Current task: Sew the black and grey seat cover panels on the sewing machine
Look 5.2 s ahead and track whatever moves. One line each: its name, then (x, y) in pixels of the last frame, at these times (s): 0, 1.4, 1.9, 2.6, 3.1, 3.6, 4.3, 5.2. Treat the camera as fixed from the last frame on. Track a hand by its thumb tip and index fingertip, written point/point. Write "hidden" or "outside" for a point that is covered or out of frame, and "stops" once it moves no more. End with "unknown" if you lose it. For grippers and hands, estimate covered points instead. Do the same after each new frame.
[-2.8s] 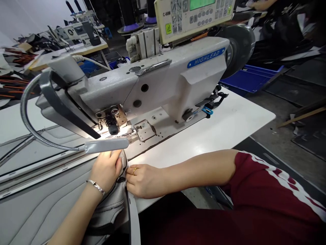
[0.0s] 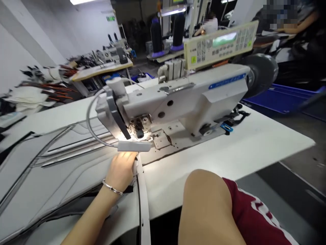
grey and black seat cover: (64, 170) (82, 175) (67, 163) (68, 161) (68, 170) (73, 170) (80, 171) (81, 177)
long white strip with black edge: (143, 201) (148, 240) (148, 240) (148, 235) (150, 224) (146, 217) (149, 212) (151, 210)

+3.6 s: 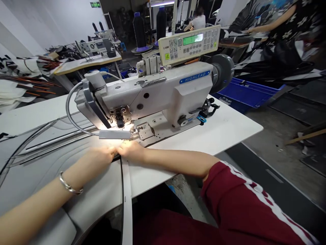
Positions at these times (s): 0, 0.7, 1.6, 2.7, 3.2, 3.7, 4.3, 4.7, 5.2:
grey and black seat cover: (57, 165) (65, 166) (66, 171) (74, 166) (71, 171) (68, 177) (64, 197) (60, 199) (62, 192)
long white strip with black edge: (127, 194) (130, 190) (133, 189) (129, 187) (135, 191) (141, 194) (140, 211) (137, 212) (134, 189)
right hand: (121, 150)/(122, 153) (130, 171)/(132, 174) (130, 171)/(127, 167) (125, 175)/(124, 170) unknown

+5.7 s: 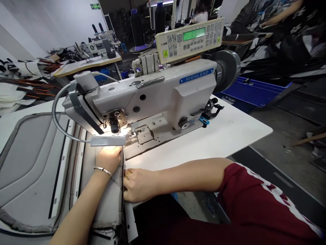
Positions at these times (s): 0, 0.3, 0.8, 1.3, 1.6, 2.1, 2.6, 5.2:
grey and black seat cover: (64, 187) (64, 189) (62, 200) (69, 191) (68, 188) (70, 187) (71, 178) hidden
long white strip with black edge: (126, 184) (127, 175) (125, 172) (126, 163) (125, 162) (126, 159) (126, 151) hidden
left hand: (115, 152)/(120, 153) (115, 151)/(119, 149) (117, 161)/(121, 160) (117, 150)/(120, 150) (112, 164)/(120, 158) (112, 167)/(121, 159) (115, 155)/(122, 150) unknown
right hand: (126, 189)/(131, 192) (126, 186)/(132, 189) (127, 194)/(133, 196) (128, 188)/(134, 190) (127, 192)/(133, 193) (128, 188)/(134, 190) (130, 175)/(133, 178) unknown

